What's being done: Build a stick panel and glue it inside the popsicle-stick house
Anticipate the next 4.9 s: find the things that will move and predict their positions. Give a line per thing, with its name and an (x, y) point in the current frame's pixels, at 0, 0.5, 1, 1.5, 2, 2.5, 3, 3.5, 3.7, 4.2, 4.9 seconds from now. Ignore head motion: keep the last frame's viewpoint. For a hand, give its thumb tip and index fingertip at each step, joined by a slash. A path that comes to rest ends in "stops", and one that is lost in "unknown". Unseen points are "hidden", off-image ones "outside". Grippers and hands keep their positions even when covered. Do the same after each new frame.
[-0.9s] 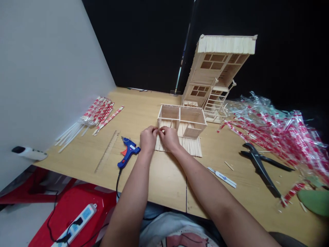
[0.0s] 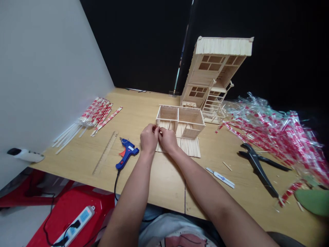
right hand: (158, 131)/(157, 132) (158, 130)/(157, 132) (158, 131)/(158, 132) (158, 130)/(158, 134) (158, 131)/(159, 134) (158, 131)/(158, 131) (160, 131)/(157, 131) (158, 131)/(157, 131) (159, 131)/(156, 130) (159, 130)/(159, 131) (170, 127)/(166, 128)

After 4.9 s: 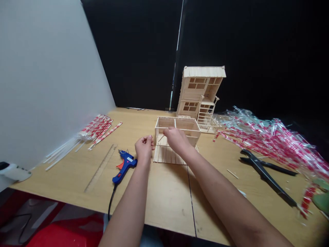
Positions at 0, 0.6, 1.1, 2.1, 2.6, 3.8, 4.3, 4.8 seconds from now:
black cutting pliers: (260, 168) (260, 168) (260, 168) (260, 168) (260, 168) (238, 175) (238, 177) (247, 175)
short wooden stick: (161, 138) (158, 141) (156, 141) (177, 148) (192, 153) (225, 162) (226, 167) (216, 165)
left hand: (152, 134)/(152, 139) (154, 141)/(156, 139) (154, 141)/(156, 140) (155, 137)/(157, 136) (195, 153)/(192, 155) (229, 166)/(222, 170) (228, 167)/(225, 175) (239, 164)/(237, 175)
right hand: (169, 135)/(165, 137) (164, 136)/(161, 139) (157, 137)/(155, 134) (157, 135)/(155, 136) (192, 149)/(191, 151) (245, 197)/(238, 193) (242, 193)/(247, 204) (247, 190)/(254, 202)

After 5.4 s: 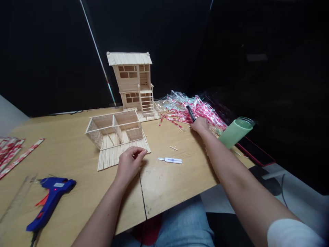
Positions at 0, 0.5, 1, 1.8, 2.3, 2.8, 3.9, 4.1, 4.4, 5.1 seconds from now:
black cutting pliers: (191, 115) (196, 115) (166, 143) (155, 140) (156, 139) (156, 139) (172, 132) (171, 134) (170, 135) (166, 150)
short wooden stick: (148, 153) (149, 155) (146, 158) (150, 157) hidden hidden (157, 152) (157, 153) (145, 146) (152, 151)
thin wooden stick: hidden hidden (160, 156) (150, 157) hidden hidden (160, 147) (160, 148) (147, 143) (156, 147)
left hand: (147, 150)/(146, 153) (149, 155)/(149, 158) (147, 153)/(147, 155) (152, 157)/(152, 158) (153, 158)/(155, 157) (153, 159)/(154, 158) (158, 156)/(158, 159) (158, 156)/(158, 161) (143, 151)/(143, 153) (148, 155)/(147, 159)
right hand: (192, 125)/(197, 123) (198, 128)/(200, 126) (158, 157)/(160, 152) (151, 156)/(154, 153) (151, 155)/(154, 152) (151, 156)/(155, 152) (159, 147)/(164, 142) (157, 147)/(163, 143) (163, 145)/(167, 147) (164, 161)/(172, 164)

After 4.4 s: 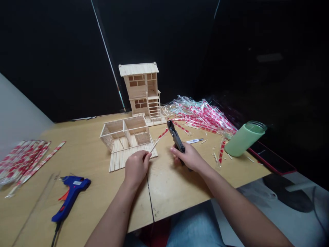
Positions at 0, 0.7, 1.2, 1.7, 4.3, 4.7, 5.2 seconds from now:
black cutting pliers: (176, 139) (173, 154) (182, 149) (184, 146) hidden (187, 120) (176, 130)
short wooden stick: (152, 150) (159, 154) (170, 148) (172, 145) (166, 144) (164, 143) (163, 141)
thin wooden stick: (155, 146) (163, 150) (173, 146) (174, 144) (168, 144) (166, 143) (164, 141)
left hand: (150, 154)/(151, 156) (155, 158)/(154, 162) (165, 152)/(165, 155) (167, 149)/(167, 152) stops
right hand: (169, 149)/(173, 151) (171, 164)/(179, 168) (182, 160)/(191, 167) (181, 154)/(193, 165) unknown

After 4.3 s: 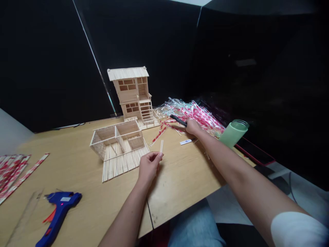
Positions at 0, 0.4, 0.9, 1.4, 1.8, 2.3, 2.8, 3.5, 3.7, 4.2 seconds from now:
black cutting pliers: hidden (179, 122) (169, 134) (173, 136) (174, 133) (163, 138) (178, 129) (177, 132) (176, 138) (172, 149)
short wooden stick: (161, 148) (159, 147) (158, 145) (158, 148) (160, 149) (159, 152) (159, 149) (158, 146) (155, 144) (156, 147)
thin wooden stick: (162, 148) (160, 147) (159, 145) (159, 148) (161, 149) (162, 154) (163, 160) stops
longer wooden stick: hidden hidden (161, 139) (161, 140) (165, 143) (167, 141) (169, 140) (161, 141) (158, 139) (161, 142)
left hand: (163, 153)/(163, 157) (163, 152)/(162, 155) (163, 152)/(161, 155) (163, 153)/(161, 157) (161, 153)/(161, 155) (158, 158)/(158, 160) (160, 160)/(159, 159) (157, 152)/(158, 154) (153, 151)/(154, 153) (153, 152)/(154, 153)

